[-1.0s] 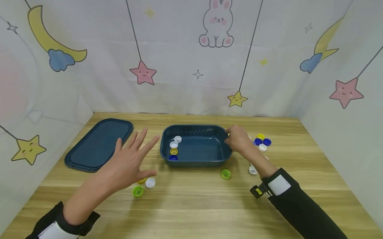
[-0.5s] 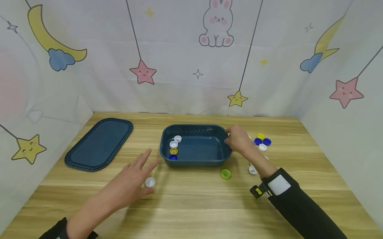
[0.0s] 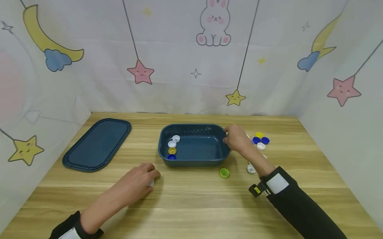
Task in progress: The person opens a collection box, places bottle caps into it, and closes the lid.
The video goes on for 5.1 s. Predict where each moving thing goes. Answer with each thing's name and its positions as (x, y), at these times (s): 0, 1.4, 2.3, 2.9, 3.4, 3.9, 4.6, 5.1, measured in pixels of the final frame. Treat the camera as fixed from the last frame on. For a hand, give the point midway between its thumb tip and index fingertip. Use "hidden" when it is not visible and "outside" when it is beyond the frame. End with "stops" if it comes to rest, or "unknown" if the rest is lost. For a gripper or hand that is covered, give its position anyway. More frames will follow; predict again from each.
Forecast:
white bottle cap: (151, 183) (170, 162) (186, 135) hidden hidden (185, 139) stops
left hand: (154, 181) (170, 165) (185, 133) (185, 135) (185, 136) (181, 134) (160, 140) (155, 159)

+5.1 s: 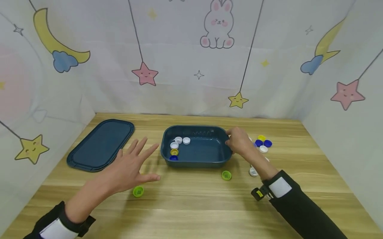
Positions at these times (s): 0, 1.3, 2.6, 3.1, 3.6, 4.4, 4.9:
golden yellow bottle cap: hidden (145, 175) hidden hidden hidden (183, 146) (183, 146)
left hand: (158, 160) (146, 175) (183, 141) (183, 143) (184, 145) (180, 138) (165, 145)

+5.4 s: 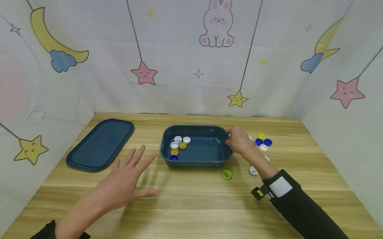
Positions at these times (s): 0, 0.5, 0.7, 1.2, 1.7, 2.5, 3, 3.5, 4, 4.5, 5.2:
green bottle cap: (139, 189) (139, 189) (140, 188) (145, 189) (162, 164) (186, 147) hidden hidden hidden (183, 152) (183, 152)
left hand: (156, 170) (147, 186) (145, 189) (148, 190) (164, 168) (185, 150) (186, 152) (186, 153) (186, 149) (184, 145) (168, 153)

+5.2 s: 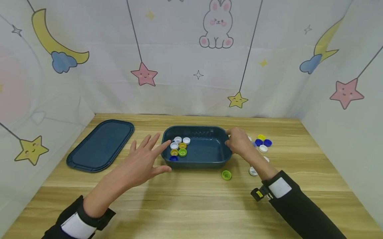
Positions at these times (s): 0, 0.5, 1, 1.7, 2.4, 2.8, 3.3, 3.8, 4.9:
green bottle cap: (227, 175) (227, 175) (227, 175) (227, 175) hidden hidden (216, 154) (189, 150) (185, 156)
left hand: (168, 154) (163, 146) (170, 150) (228, 181) (226, 181) (221, 180) (214, 155) (190, 154) (186, 158)

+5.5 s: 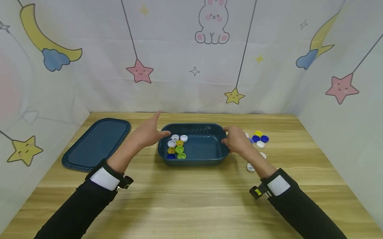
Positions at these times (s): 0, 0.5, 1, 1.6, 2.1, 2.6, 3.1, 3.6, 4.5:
dark blue bottle cap: (264, 139) (264, 139) (264, 139) (264, 139) (264, 139) (264, 139) (264, 137) (265, 136) (225, 120)
left hand: (163, 123) (158, 136) stops
right hand: (219, 134) (219, 134) (227, 125) (258, 117) (264, 130) (260, 135) (258, 137) (259, 136) (217, 122)

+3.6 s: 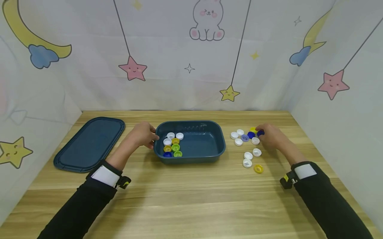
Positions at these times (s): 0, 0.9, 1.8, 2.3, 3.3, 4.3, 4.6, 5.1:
dark blue bottle cap: (260, 133) (220, 118) (206, 136) stops
right hand: (254, 132) (213, 120) (201, 136) (201, 137) (212, 124) (249, 122) (245, 125) (247, 130)

